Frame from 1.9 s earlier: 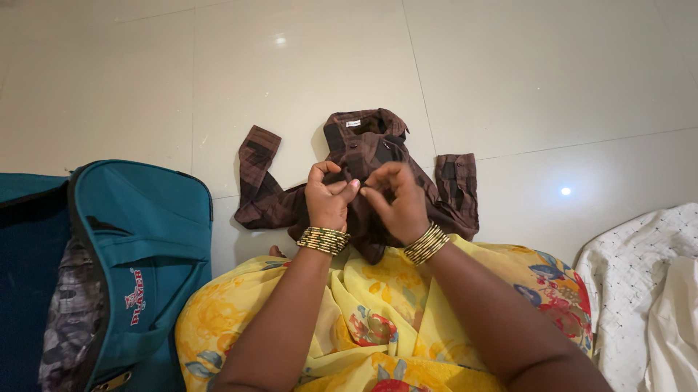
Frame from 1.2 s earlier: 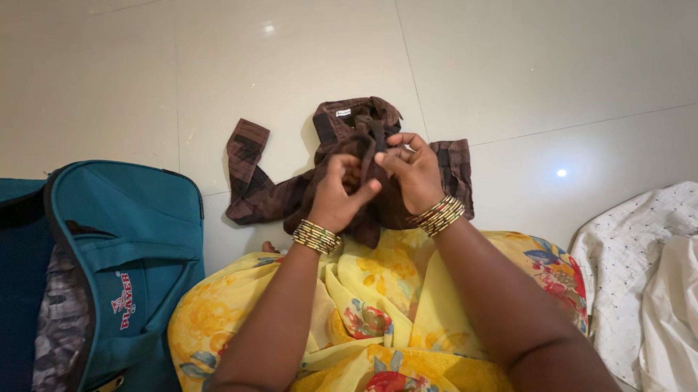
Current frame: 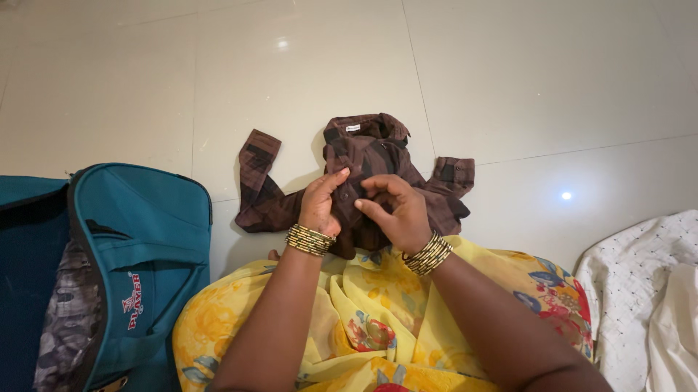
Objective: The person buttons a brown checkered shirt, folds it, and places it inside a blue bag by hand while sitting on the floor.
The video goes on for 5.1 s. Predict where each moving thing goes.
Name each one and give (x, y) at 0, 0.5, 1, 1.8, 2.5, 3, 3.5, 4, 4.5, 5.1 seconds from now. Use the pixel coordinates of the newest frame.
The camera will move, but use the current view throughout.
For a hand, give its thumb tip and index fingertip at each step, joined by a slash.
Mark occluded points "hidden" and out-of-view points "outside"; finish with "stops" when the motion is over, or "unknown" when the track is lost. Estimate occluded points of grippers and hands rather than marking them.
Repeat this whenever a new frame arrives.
left hand: (342, 171)/(347, 169) (346, 174)/(354, 175) (364, 188)/(354, 159) (367, 192)/(366, 169) (365, 188)/(359, 169) (364, 186)/(359, 178) (362, 188)/(360, 181) (361, 183)/(358, 183) (357, 186)/(340, 170) (359, 191)/(336, 178)
right hand: (361, 204)/(365, 184) (367, 195)/(367, 185) (382, 178)/(379, 172) (378, 184)/(376, 181) (376, 186)/(380, 178) (375, 189)/(378, 181) (373, 192)/(374, 185) (367, 198)/(374, 187) (365, 201)/(370, 190) (365, 204)/(367, 193)

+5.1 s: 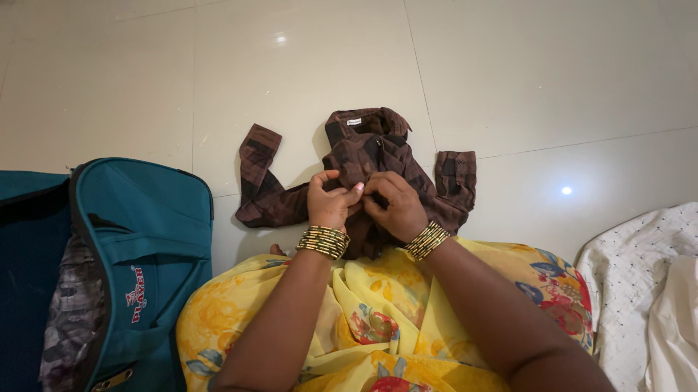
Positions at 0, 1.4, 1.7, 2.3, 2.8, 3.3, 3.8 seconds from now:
left hand: (359, 188)/(337, 174) (357, 181)/(331, 177) (360, 179)/(343, 172) (364, 183)/(357, 191) (368, 180)/(364, 186) stops
right hand: (366, 200)/(368, 189) (365, 196)/(372, 183) (371, 188)/(378, 176) (371, 191)/(375, 180) (372, 191)/(386, 164) (376, 191)/(393, 163) (371, 195)/(385, 175)

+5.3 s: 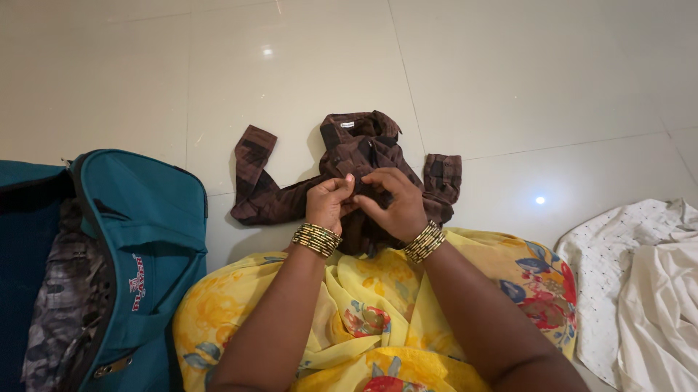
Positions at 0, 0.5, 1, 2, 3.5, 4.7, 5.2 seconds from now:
left hand: (351, 176)/(351, 188) (362, 187)/(359, 180) (368, 189)/(364, 173) (366, 188)/(362, 185) (355, 181)/(352, 178) (357, 189)/(348, 175) (362, 188)/(348, 170)
right hand: (362, 199)/(369, 179) (378, 179)/(374, 178) (377, 181)/(374, 181) (383, 182)/(377, 181) (366, 193)/(369, 183) (370, 190)/(374, 187) (372, 186)/(374, 186)

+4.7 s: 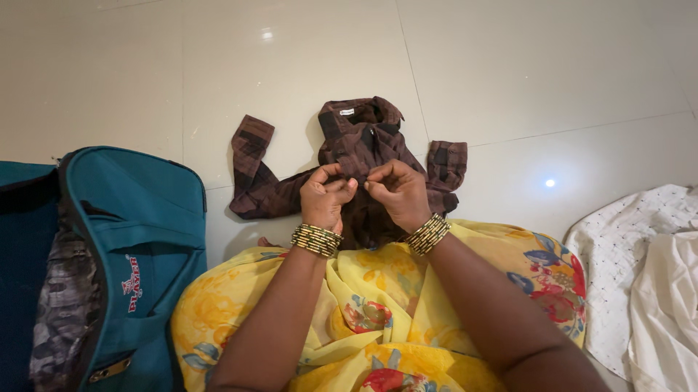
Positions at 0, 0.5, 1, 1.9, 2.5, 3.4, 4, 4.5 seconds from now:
left hand: (356, 182)/(346, 168) (361, 181)/(345, 163) (328, 163)/(311, 154) (367, 183)/(356, 169) (353, 177)/(345, 163) (348, 174)/(348, 163) (363, 179)/(361, 181) (351, 172)/(360, 175)
right hand: (369, 184)/(373, 180) (371, 179)/(372, 179) (378, 168)/(377, 164) (375, 157)/(386, 171) (379, 172)/(378, 165) (390, 167)/(389, 157) (379, 169)/(383, 162) (366, 180)/(370, 174)

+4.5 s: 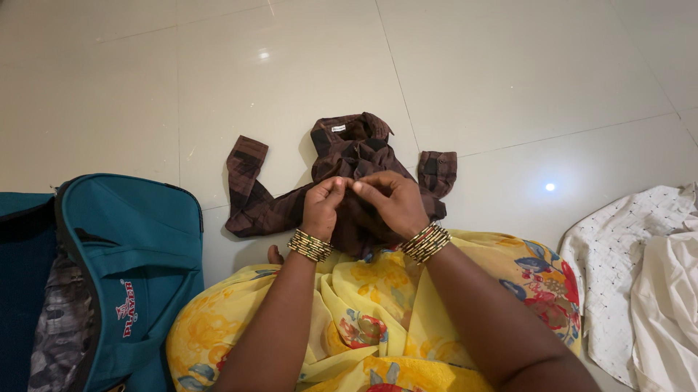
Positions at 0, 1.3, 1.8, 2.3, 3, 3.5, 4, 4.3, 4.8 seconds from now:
brown checkered shirt: (354, 175) (353, 179) (354, 179) (347, 171) (355, 175) (357, 178) (359, 181) (359, 191) (354, 180)
left hand: (344, 182)/(353, 185) (350, 186)/(341, 177) (350, 186)/(340, 181) (355, 185)/(349, 179) (351, 192)/(336, 182) (348, 197)/(328, 187) (355, 202)/(346, 186) (365, 247)/(362, 229) (382, 244)/(374, 227)
right hand: (358, 190)/(363, 184) (359, 193)/(364, 185) (366, 186)/(359, 188) (360, 194)/(366, 186) (356, 197)/(358, 192) (357, 199)/(362, 198) (362, 206)/(366, 211) (391, 157)/(394, 152) (367, 100)/(371, 97)

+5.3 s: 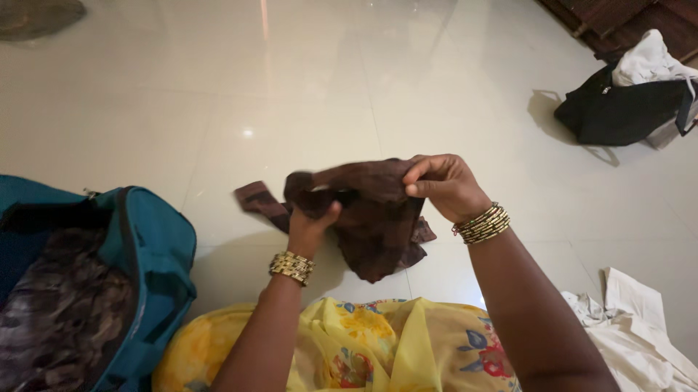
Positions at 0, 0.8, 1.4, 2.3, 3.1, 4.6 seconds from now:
brown checkered shirt: (369, 212) (328, 260) (310, 249) (277, 269) (256, 258) (355, 264)
left hand: (325, 200)/(309, 186) (256, 225)/(266, 224) (223, 213)/(211, 192) (155, 209)/(161, 190) (117, 223)/(123, 198) (308, 291)/(278, 263)
right hand: (415, 184)/(414, 178) (396, 208)/(393, 187) (423, 196)/(414, 186) (376, 246)/(366, 233) (377, 261)/(393, 257) (523, 314)/(524, 297)

